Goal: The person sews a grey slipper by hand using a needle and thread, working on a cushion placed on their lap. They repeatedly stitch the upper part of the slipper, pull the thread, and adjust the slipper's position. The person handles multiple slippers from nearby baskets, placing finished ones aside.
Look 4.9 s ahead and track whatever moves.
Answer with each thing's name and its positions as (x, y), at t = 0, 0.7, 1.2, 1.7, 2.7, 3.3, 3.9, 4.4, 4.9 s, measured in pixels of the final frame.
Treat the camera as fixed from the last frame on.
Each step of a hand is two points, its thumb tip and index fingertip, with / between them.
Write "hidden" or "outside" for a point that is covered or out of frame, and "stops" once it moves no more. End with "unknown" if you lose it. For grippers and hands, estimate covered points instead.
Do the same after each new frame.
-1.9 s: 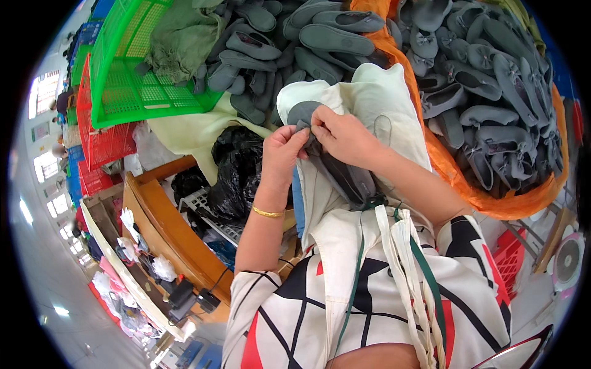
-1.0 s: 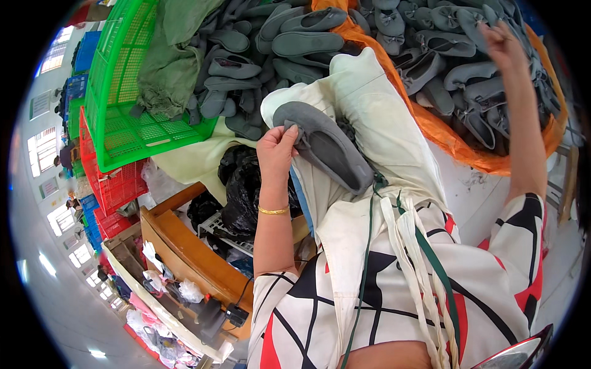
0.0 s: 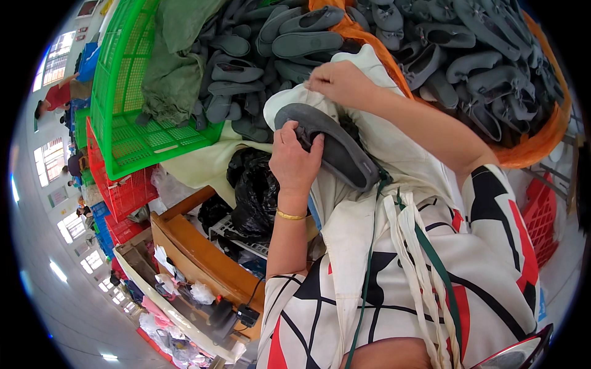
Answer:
grey slipper with bow: (330, 146) (319, 157) (343, 177) (351, 190) (354, 188) (348, 192) (352, 186) stops
sewing needle with thread: (307, 84) (295, 93) (359, 167) (361, 159) (394, 148) (353, 158) (473, 101) (536, 130) (553, 128)
left hand: (318, 137)/(296, 122) (298, 129)/(295, 113) (340, 149)/(341, 135) (354, 157)/(358, 146) (353, 166)/(347, 166) (349, 158)/(348, 160) (339, 160)/(341, 165) (337, 159)/(334, 165) (355, 154)/(342, 149)
right hand: (310, 88)/(320, 89) (301, 92)/(315, 111) (365, 142)/(374, 163) (371, 155)/(371, 157) (400, 153)/(399, 145) (366, 157)/(363, 154) (481, 92)/(485, 97) (547, 127)/(542, 126) (552, 127)/(553, 127)

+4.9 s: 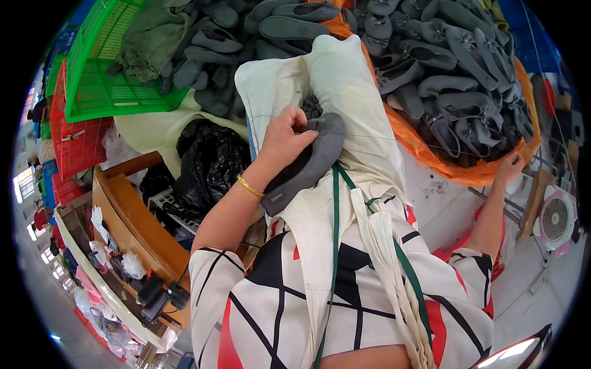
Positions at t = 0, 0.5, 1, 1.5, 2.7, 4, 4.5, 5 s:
sewing needle with thread: (515, 154) (450, 113) (330, 156) (318, 132) (529, 124) (419, 83) (359, 112) (359, 112)
small black thread snips: hidden hidden hidden hidden hidden (336, 163) (338, 160) (349, 137)
left hand: (314, 133)/(302, 126) (304, 125)/(302, 115) (329, 144)/(326, 153) (311, 143)/(310, 149) (312, 136)/(311, 135) (312, 128)/(309, 127) stops
right hand: (514, 152)/(516, 153) (452, 121)/(451, 112) (337, 162)/(339, 156) (332, 135)/(329, 132) (539, 129)/(536, 129) (426, 91)/(419, 83) (336, 155)/(355, 145) (355, 153)/(353, 141)

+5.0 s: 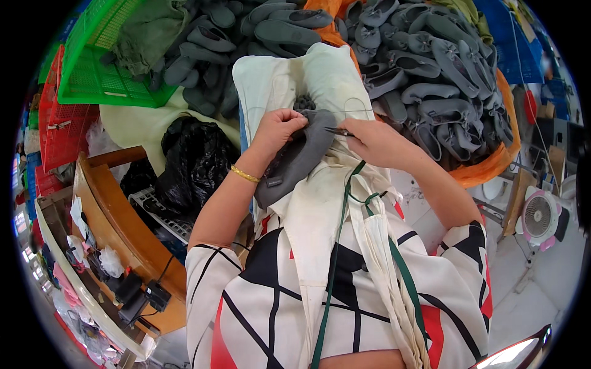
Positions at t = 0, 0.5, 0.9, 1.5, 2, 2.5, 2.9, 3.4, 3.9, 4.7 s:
grey slipper with bow: (297, 157) (296, 158) (294, 158) (302, 155) (302, 131) (301, 131) (297, 127) (317, 99) hidden hidden
sewing needle with thread: (351, 109) (351, 109) (351, 109) (362, 133) (387, 105) (371, 110) hidden hidden hidden (335, 116)
small black thread snips: (340, 132) (324, 125) (321, 139) (330, 152) stops
left hand: (305, 120)/(304, 121) (307, 121)/(306, 123) (305, 120)/(305, 122) (306, 151)/(304, 151) (307, 155)/(312, 145) (315, 149)/(317, 134) (306, 150)/(307, 142) (325, 130)/(327, 111) (293, 114)/(293, 100) (294, 126)/(291, 121)
right hand: (346, 146)/(344, 135) (322, 128)/(331, 125) (321, 143)/(326, 132) (360, 135)/(358, 134) (396, 110)/(390, 107) (334, 128)/(344, 131) (324, 132)/(331, 121) (352, 113)/(347, 124) (458, 78)/(448, 77) (337, 125)/(336, 124)

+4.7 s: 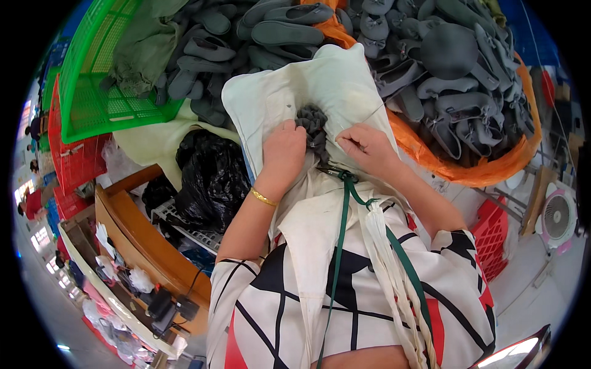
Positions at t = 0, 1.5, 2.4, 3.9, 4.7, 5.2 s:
grey fabric bow: hidden (307, 177) (308, 183) (312, 181) (271, 153) (298, 145)
sewing needle with thread: (340, 137) (313, 170) (309, 174) (309, 169) (494, 94) (380, 114)
left hand: (302, 142)/(298, 138) (301, 181)/(303, 169) (304, 186)/(306, 175) (313, 184)/(310, 177) (262, 158)/(259, 152) (309, 144)/(305, 140)
right hand: (344, 144)/(343, 141) (327, 173)/(322, 170) (320, 177)/(316, 176) (316, 175)/(309, 160) (507, 99)/(507, 100) (395, 118)/(392, 107)

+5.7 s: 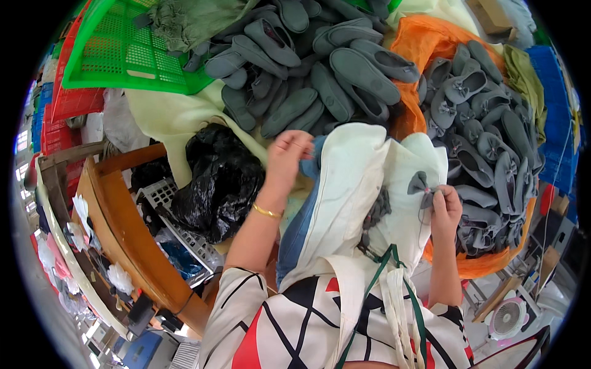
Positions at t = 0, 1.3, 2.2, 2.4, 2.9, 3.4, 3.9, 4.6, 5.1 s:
grey slipper: hidden (327, 216) (334, 215) (335, 217) (334, 217) (333, 216) (332, 215) (319, 227) (341, 209)
grey fabric bow: (423, 189) (411, 180) (339, 226) (340, 226) (341, 227) (341, 227) (339, 229) hidden hidden
sewing needle with thread: (434, 191) (423, 183) (367, 220) (360, 216) (358, 216) (357, 217) (352, 213) (436, 198) (475, 189)
left hand: (306, 141)/(310, 142) (321, 256)/(311, 235) (341, 208)/(341, 204) (343, 209)/(342, 207) (343, 210)/(341, 208) (343, 212)/(343, 206) (337, 213)/(339, 214) (354, 224)/(354, 212) (368, 235)/(354, 222)
right hand: (435, 195)/(434, 192) (425, 187)/(423, 184) (371, 226)/(369, 221) (367, 224)/(365, 218) (367, 225)/(363, 218) (365, 224)/(363, 218) (353, 221)/(353, 216) (357, 203)/(358, 197) (478, 190)/(474, 190)

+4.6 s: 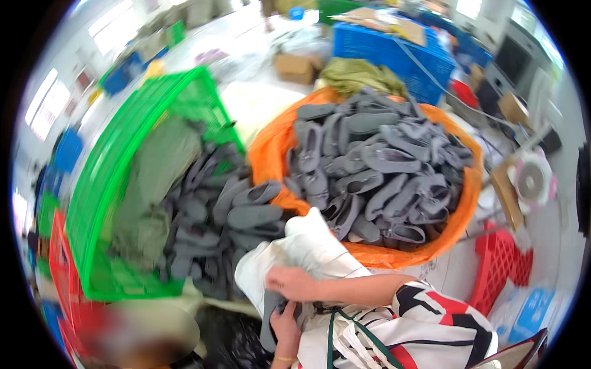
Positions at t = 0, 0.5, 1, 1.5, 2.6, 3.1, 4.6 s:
grey slipper: (274, 315) (275, 297) (309, 291) (307, 307) stops
grey fabric bow: hidden hidden (315, 299) (307, 303) (308, 310) stops
sewing needle with thread: (326, 242) (353, 206) (428, 187) (335, 311) (372, 265) (315, 307) (317, 314)
left hand: (294, 300)/(291, 294) (302, 299)/(292, 299) (317, 309)/(309, 302) (313, 306)/(308, 302) (304, 316)/(302, 312) (314, 318)/(309, 312) (306, 313)/(311, 312)
right hand: (273, 287)/(273, 284) (355, 203)/(352, 208) (424, 181)/(424, 182) (340, 313)/(342, 308) (375, 267)/(379, 265) (321, 306)/(321, 300) (329, 314)/(323, 313)

